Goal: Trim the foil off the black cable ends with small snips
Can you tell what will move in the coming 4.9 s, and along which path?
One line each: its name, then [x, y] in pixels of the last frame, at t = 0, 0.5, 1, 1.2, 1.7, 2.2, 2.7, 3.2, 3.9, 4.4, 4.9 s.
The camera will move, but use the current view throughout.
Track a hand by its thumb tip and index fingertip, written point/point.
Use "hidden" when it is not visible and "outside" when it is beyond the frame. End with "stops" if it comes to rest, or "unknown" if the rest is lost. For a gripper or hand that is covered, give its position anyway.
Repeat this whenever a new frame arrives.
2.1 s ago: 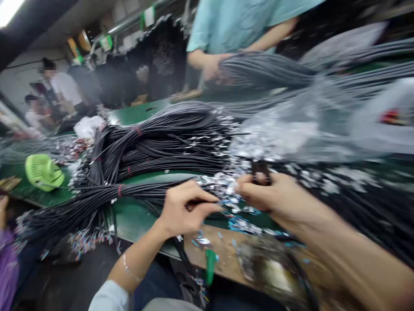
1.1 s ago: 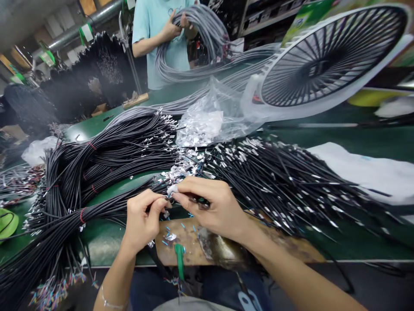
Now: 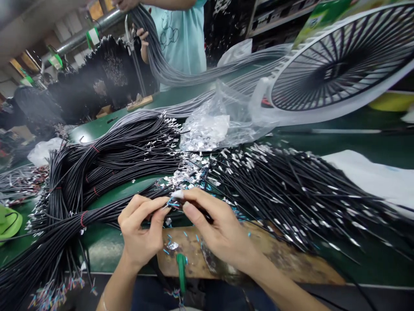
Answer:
small dark snips: [202, 212] [205, 214] [207, 213] [208, 215] [202, 206] [194, 196] [209, 205] [208, 203] [202, 213] stops
left hand: [163, 206]/[169, 200] [165, 209]/[172, 201] [163, 205]/[164, 207] [159, 202]/[165, 209] [170, 208]/[171, 210] [168, 205]/[168, 211] [163, 207]/[166, 217] [168, 209]/[168, 216] [163, 207]/[160, 213] [166, 206]/[162, 210] [159, 205]/[164, 210]
right hand: [185, 203]/[175, 203] [183, 201]/[172, 212] [185, 200]/[174, 205] [186, 202]/[174, 206] [178, 199]/[189, 212] [175, 198]/[178, 204] [192, 188]/[189, 199] [180, 200]/[183, 212] [176, 202]/[165, 205] [176, 201]/[167, 204] [179, 202]/[170, 202]

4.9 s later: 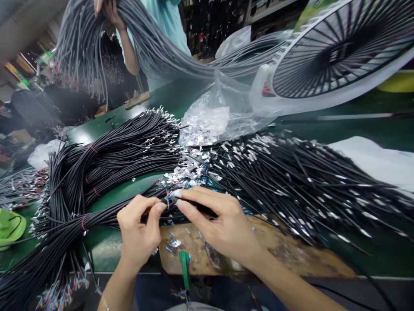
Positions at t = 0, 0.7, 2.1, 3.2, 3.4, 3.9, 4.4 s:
small dark snips: [204, 210] [202, 207] [202, 214] [200, 213] [189, 218] [204, 199] [256, 184]
left hand: [159, 204]/[164, 209] [165, 201]/[167, 212] [167, 214]/[167, 219] [167, 209]/[169, 223] [166, 204]/[167, 220] [165, 202]/[168, 217] [160, 204]/[164, 220]
right hand: [179, 200]/[170, 201] [175, 199]/[181, 206] [177, 204]/[176, 215] [176, 201]/[180, 219] [194, 193]/[188, 208] [175, 197]/[181, 206] [212, 177]/[211, 188]

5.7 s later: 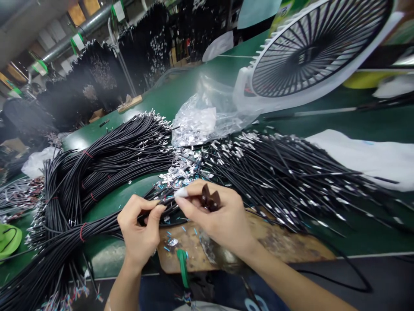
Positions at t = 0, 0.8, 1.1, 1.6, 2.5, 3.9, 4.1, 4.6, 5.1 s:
small dark snips: [210, 200] [207, 205] [199, 212] [242, 191] [231, 193] [205, 207] [206, 206] [215, 200] [197, 217]
black cable with foil end: [146, 213] [147, 217] [147, 214] [165, 250] [171, 257] stops
black cable with foil end: hidden hidden hidden hidden hidden [152, 208] [153, 211] [157, 215] [167, 226]
left hand: [160, 204]/[160, 209] [161, 208]/[160, 214] [158, 206]/[162, 213] [159, 216]/[167, 233] [156, 190]/[153, 180] [168, 195]/[168, 200] [166, 194]/[168, 200] [175, 204]/[181, 208] [186, 224]/[191, 234]
right hand: [181, 194]/[179, 204] [180, 201]/[177, 211] [176, 202]/[173, 216] [204, 182]/[207, 194] [201, 185]/[205, 202] [180, 196]/[173, 205] [179, 196]/[176, 207] [189, 202]/[189, 205] [205, 219]/[220, 222]

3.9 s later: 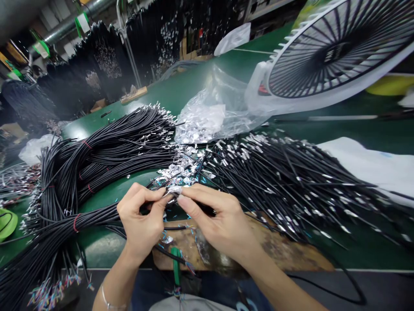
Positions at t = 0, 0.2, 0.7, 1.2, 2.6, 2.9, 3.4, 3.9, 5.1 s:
small dark snips: [206, 208] [206, 207] [217, 202] [195, 217] [201, 197] [195, 206] [182, 238] [188, 205] [204, 191]
black cable with foil end: [149, 205] [150, 208] [154, 211] [163, 223] [149, 206] [147, 208] [142, 202] [144, 206] [146, 213]
left hand: [167, 192]/[167, 198] [165, 192]/[167, 198] [173, 202]/[179, 207] [183, 223]/[187, 233] [164, 198]/[169, 207] [163, 197]/[162, 217] [157, 190]/[160, 195] [161, 194]/[164, 206] [170, 208]/[169, 216]
right hand: [180, 194]/[171, 203] [178, 194]/[174, 205] [189, 201]/[189, 205] [203, 220]/[221, 225] [179, 191]/[181, 204] [174, 197]/[170, 206] [176, 210]/[172, 221] [168, 195]/[164, 200] [173, 199]/[174, 209]

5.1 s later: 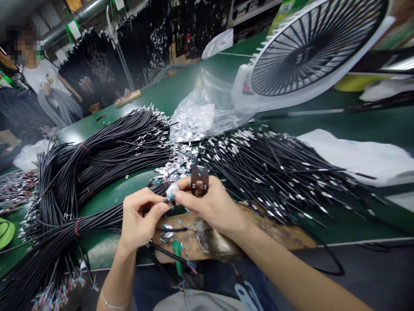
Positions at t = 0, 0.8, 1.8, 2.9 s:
small dark snips: [199, 183] [199, 202] stops
left hand: [169, 202]/[169, 210] [162, 194]/[166, 200] [162, 198]/[165, 197] [156, 190]/[161, 211]

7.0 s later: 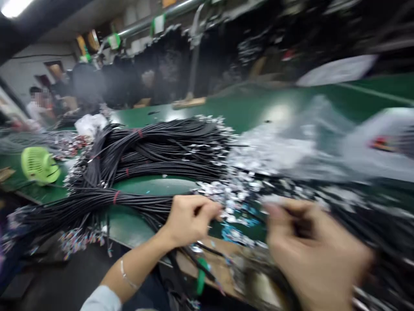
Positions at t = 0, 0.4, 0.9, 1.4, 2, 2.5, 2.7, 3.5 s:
small dark snips: hidden [287, 227] [282, 227] [294, 229] [274, 223] [278, 221] [263, 217] [244, 217]
black cable with foil end: [197, 210] [201, 208] [205, 212] [207, 212] [203, 210] [212, 213] [213, 214] [208, 208]
left hand: [215, 203]/[220, 224] [217, 204]/[216, 224] [227, 211]/[223, 219] [228, 212]/[223, 221] [218, 205]/[218, 217] [229, 211]/[221, 221] [231, 217]/[227, 225] [217, 211]/[218, 216]

